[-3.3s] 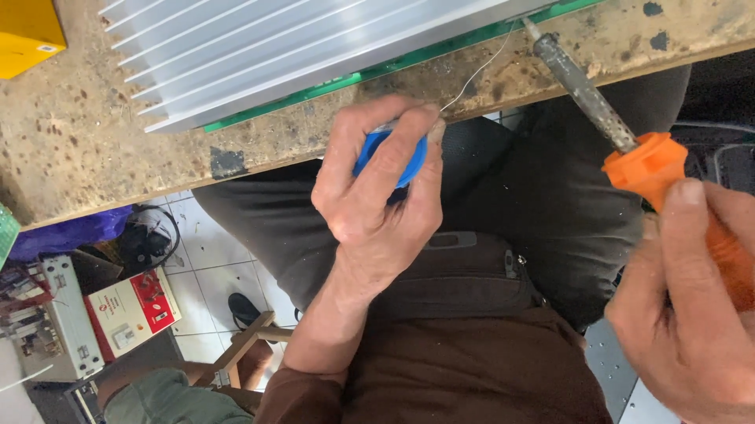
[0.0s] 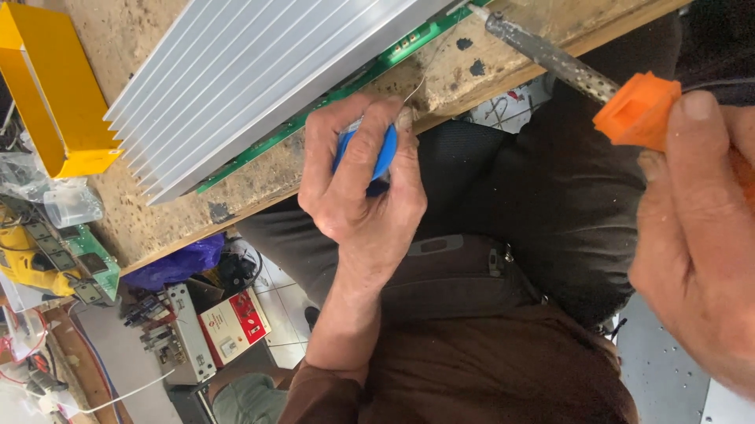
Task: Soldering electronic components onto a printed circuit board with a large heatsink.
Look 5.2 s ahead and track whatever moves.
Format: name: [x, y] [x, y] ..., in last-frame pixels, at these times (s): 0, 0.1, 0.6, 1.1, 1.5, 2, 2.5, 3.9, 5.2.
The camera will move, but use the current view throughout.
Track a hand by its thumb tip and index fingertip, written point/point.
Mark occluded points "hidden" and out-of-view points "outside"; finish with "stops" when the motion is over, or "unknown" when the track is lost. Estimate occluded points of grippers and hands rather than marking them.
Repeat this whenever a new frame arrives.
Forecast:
orange-handled soldering iron: [638, 112] [637, 112] [693, 122] [650, 113] [640, 112] [647, 121] hidden [618, 149] [603, 142]
blue solder wire spool: [366, 151] [367, 148] [362, 157] [365, 138] [365, 138] [368, 131] [355, 150] [372, 137] [384, 124]
left hand: [393, 117]/[398, 110] [394, 114]/[400, 108] [397, 118]/[398, 113] [398, 101]/[399, 98] [396, 104]/[400, 97] [399, 95]/[402, 89] [384, 117]/[389, 106] [397, 98]/[405, 94] [404, 84]/[414, 77]
right hand: [664, 148]/[697, 99] [661, 150]/[698, 101] [687, 182]/[718, 163] [664, 160]/[711, 98] [657, 150]/[695, 101] [659, 160]/[701, 105] unknown

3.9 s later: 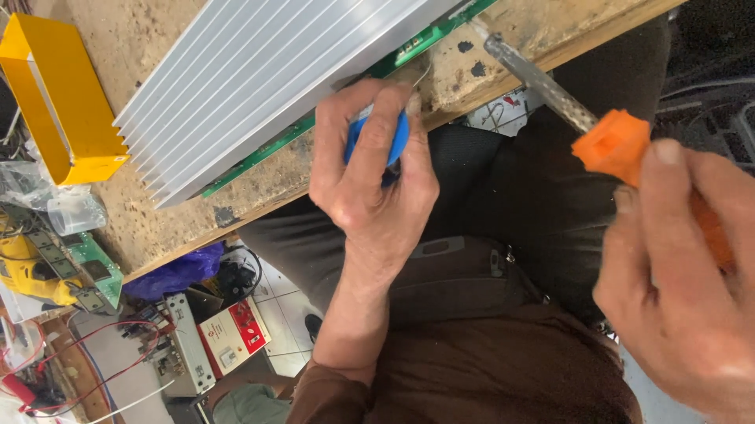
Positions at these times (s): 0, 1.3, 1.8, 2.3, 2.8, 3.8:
orange-handled soldering iron: [613, 145] [599, 139] [612, 145] [601, 137] [618, 163] [607, 139]
blue solder wire spool: [377, 137] [389, 124] [388, 131] [393, 124] [387, 132] [392, 120]
left hand: [401, 99]/[410, 94] [408, 86]/[418, 78] [406, 95]/[419, 90] [414, 86]/[422, 76] [412, 90]/[420, 83] [415, 80]/[422, 74]
right hand: [636, 181]/[665, 154] [624, 171]/[644, 151] [630, 193]/[664, 158] [622, 171]/[644, 146] [648, 195]/[670, 172] [633, 176]/[654, 147]

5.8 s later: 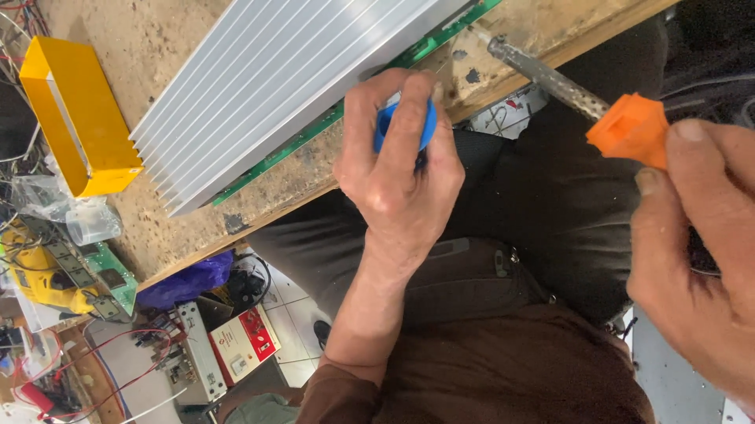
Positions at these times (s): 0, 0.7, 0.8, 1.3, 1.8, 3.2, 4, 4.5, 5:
orange-handled soldering iron: [629, 130] [623, 122] [626, 123] [615, 120] hidden [615, 122] [738, 126] hidden hidden
blue solder wire spool: [405, 125] [410, 111] [412, 111] [411, 111] [419, 111] [434, 98] [350, 239] [111, 209] [47, 235]
left hand: [413, 91]/[434, 87] [423, 77]/[437, 71] [425, 75]/[437, 70] [424, 76]/[435, 69] [434, 76]/[446, 73] [439, 69]/[454, 54] [376, 201]/[371, 201] [102, 215]/[71, 194] [150, 222]/[56, 183]
right hand: [648, 189]/[677, 127] [653, 166]/[673, 125] [658, 163]/[676, 126] [644, 161]/[664, 125] unknown

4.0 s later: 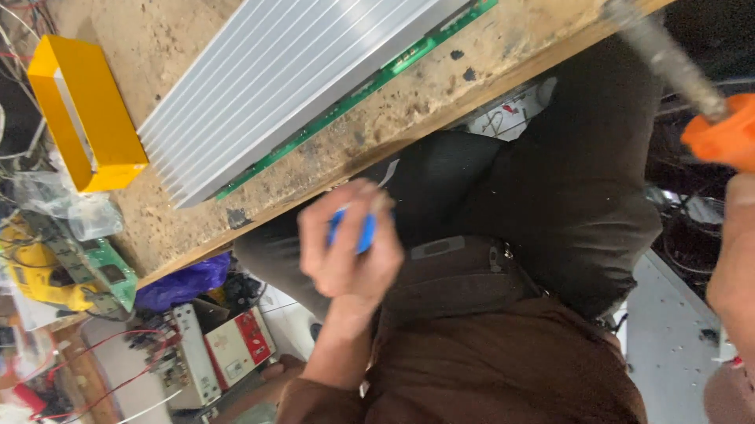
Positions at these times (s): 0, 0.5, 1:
blue solder wire spool: [352, 230] [117, 204] [60, 224]
left hand: [376, 194]/[372, 194] [108, 208]/[77, 188] [159, 212]/[70, 173]

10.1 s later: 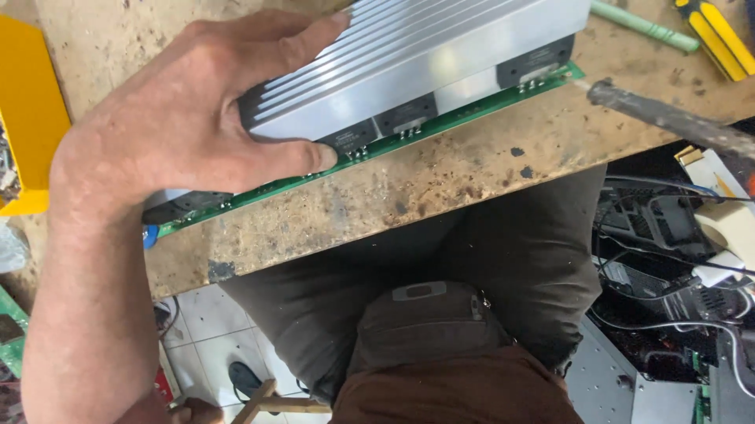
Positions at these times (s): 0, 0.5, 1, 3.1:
orange-handled soldering iron: hidden hidden outside [664, 178]
finned aluminium heatsink with green circuit board: [372, 92] [368, 97] [369, 89] [354, 105]
left hand: [324, 156]/[339, 15] [323, 166]/[339, 25] [322, 158]/[345, 23] [330, 157]/[323, 71]

